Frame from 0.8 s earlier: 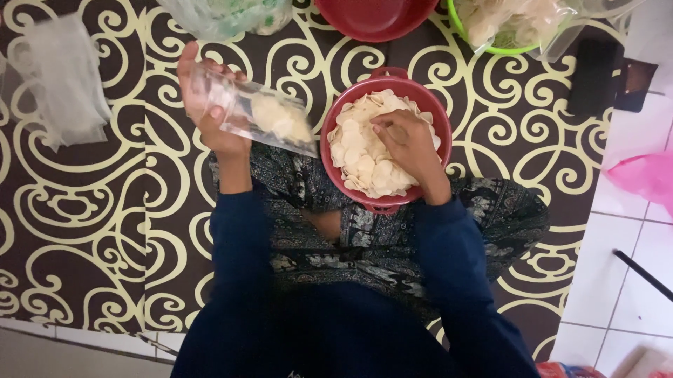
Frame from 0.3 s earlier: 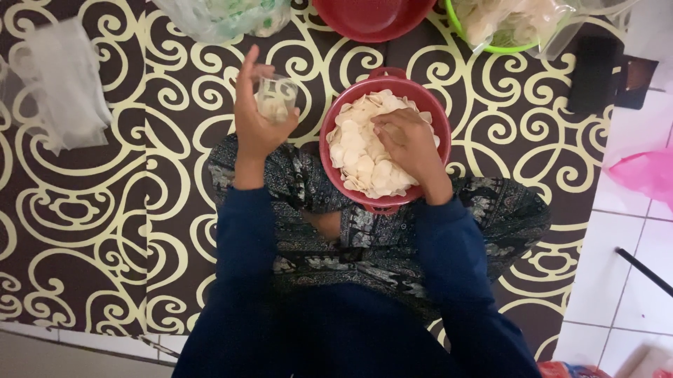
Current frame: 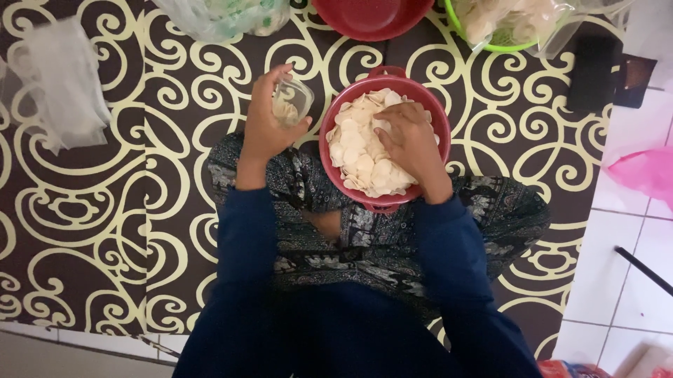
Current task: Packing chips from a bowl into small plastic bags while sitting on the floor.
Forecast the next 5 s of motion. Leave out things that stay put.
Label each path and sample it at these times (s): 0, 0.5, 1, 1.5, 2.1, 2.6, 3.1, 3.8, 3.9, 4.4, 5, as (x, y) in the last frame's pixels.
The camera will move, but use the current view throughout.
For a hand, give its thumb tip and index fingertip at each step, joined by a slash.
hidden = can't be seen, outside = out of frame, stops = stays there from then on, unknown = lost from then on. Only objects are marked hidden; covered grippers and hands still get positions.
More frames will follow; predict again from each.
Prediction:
small clear plastic bag of chips: (290, 103) (292, 104) (292, 104) (293, 104) (293, 104) (294, 105) (293, 105) (294, 105) (294, 105) (305, 109) (310, 110)
handful of pale chips: hidden hidden hidden hidden hidden hidden (386, 137) (399, 129) (404, 127) (406, 124) (403, 132)
left hand: (307, 121)/(288, 67) (310, 122)/(293, 69) (311, 123)/(293, 69) (311, 123)/(294, 71) (311, 123)/(295, 71) (314, 121)/(295, 71) (313, 122)/(295, 71) (313, 123)/(296, 70) (314, 123)/(296, 72) (327, 131)/(310, 72) (336, 131)/(314, 74)
right hand: (377, 134)/(374, 120) (381, 133)/(382, 111) (380, 134)/(380, 118) (389, 125)/(395, 99) (381, 125)/(396, 108) (362, 164)/(386, 110) (375, 147)/(383, 119) (387, 128)/(393, 118) (391, 126)/(394, 119) (392, 118)/(390, 124) (402, 122)/(389, 126)

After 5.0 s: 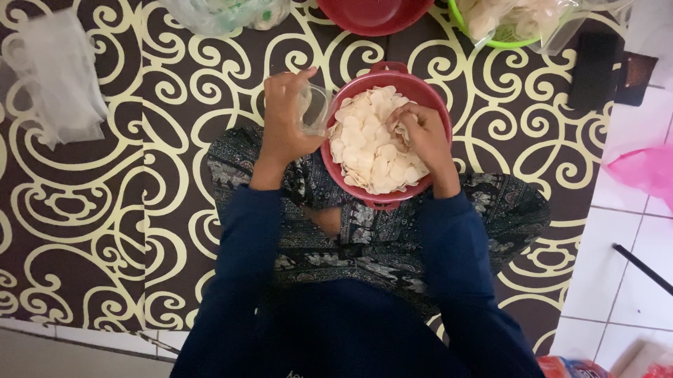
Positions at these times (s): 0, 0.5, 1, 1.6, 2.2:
small clear plastic bag of chips: (310, 107) (320, 113) (322, 114) (319, 115) (326, 115)
handful of pale chips: (404, 129) (404, 126) (365, 120) (353, 117) (347, 120)
left hand: (336, 128)/(315, 71) (362, 141)/(361, 85) (364, 135)/(350, 70) (361, 134)/(349, 67) (368, 132)/(344, 65)
right hand: (403, 119)/(390, 124) (407, 106)/(390, 119) (369, 114)/(362, 120) (351, 124)/(359, 108) (376, 98)/(374, 105)

